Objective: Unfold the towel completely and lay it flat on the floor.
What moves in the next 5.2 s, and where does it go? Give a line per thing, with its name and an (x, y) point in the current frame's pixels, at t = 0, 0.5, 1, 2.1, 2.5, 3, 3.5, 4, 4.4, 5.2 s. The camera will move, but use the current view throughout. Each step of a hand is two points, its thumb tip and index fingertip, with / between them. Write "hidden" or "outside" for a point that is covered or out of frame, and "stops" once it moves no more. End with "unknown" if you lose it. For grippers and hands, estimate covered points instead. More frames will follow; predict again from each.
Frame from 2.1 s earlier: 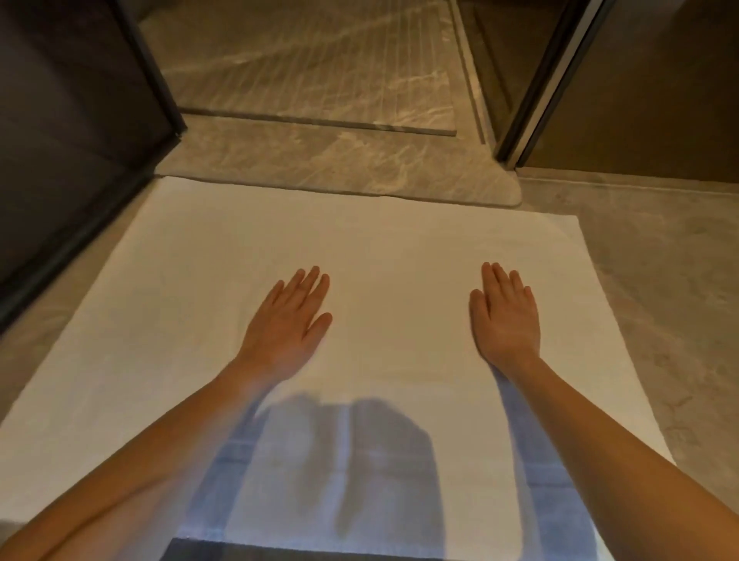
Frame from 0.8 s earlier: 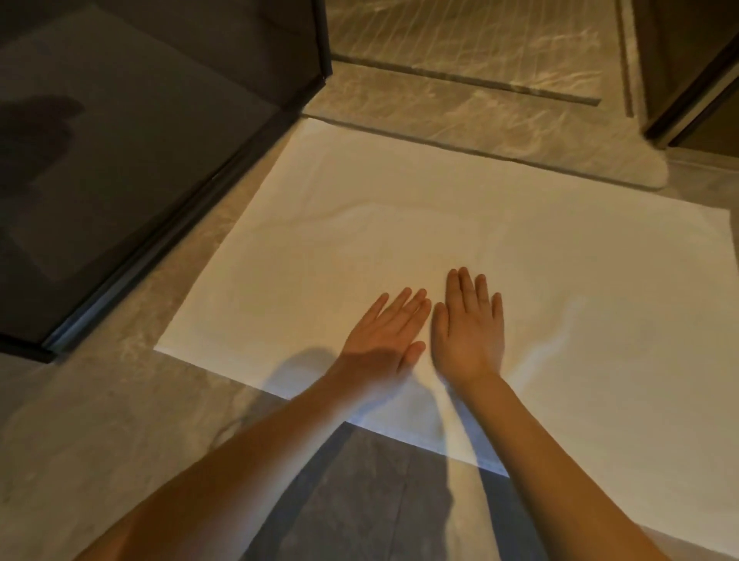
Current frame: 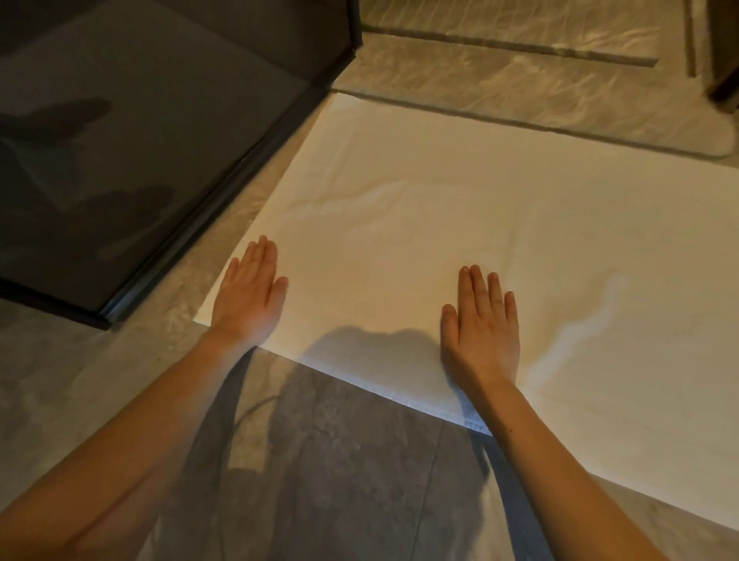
white towel: (508, 272) (510, 275) (499, 278) (484, 274) (484, 266) (480, 268) (483, 266) (470, 263) (459, 257) (462, 262)
left hand: (281, 274)/(266, 242) (421, 303)/(432, 265) (416, 240)/(419, 205) (352, 168)/(346, 142) (426, 222)/(432, 191) (426, 231)/(432, 199) (450, 308)/(463, 267) (494, 338)/(505, 295) (505, 370)/(519, 323) (530, 315)/(537, 272)
right hand: (455, 306)/(471, 268) (455, 306)/(469, 271) (451, 229)/(467, 197) (455, 224)/(473, 192) (453, 225)/(473, 194) (582, 270)/(602, 241) (461, 300)/(480, 266) (567, 351)/(596, 317) (643, 403)/(678, 368) (661, 356)/(681, 320)

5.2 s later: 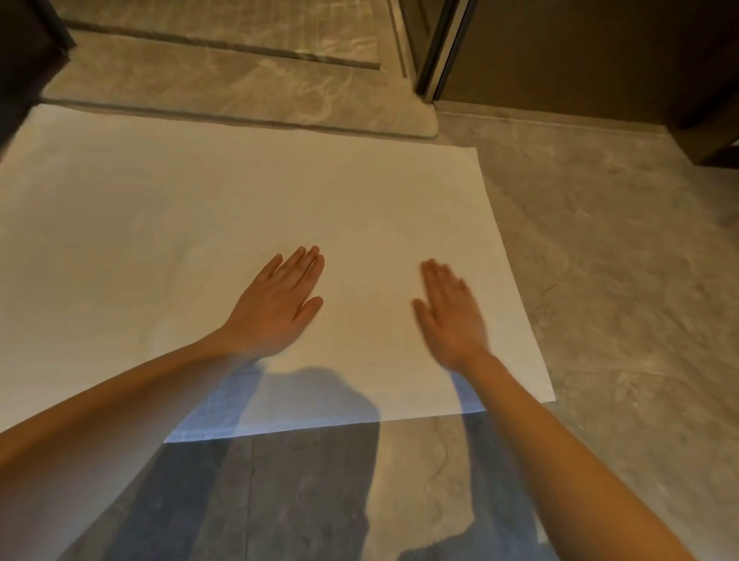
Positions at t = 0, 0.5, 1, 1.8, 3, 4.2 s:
white towel: (242, 266) (253, 269) (248, 274) (238, 276) (253, 287) (273, 274)
left hand: (317, 298)/(317, 257) (285, 237)/(282, 199) (277, 239)/(272, 204) (298, 216)/(292, 182) (297, 201)/(292, 170) (217, 312)/(216, 270)
right hand: (420, 299)/(429, 267) (313, 257)/(325, 224) (454, 256)/(467, 232) (408, 216)/(421, 192) (442, 205)/(451, 182) (293, 301)/(305, 263)

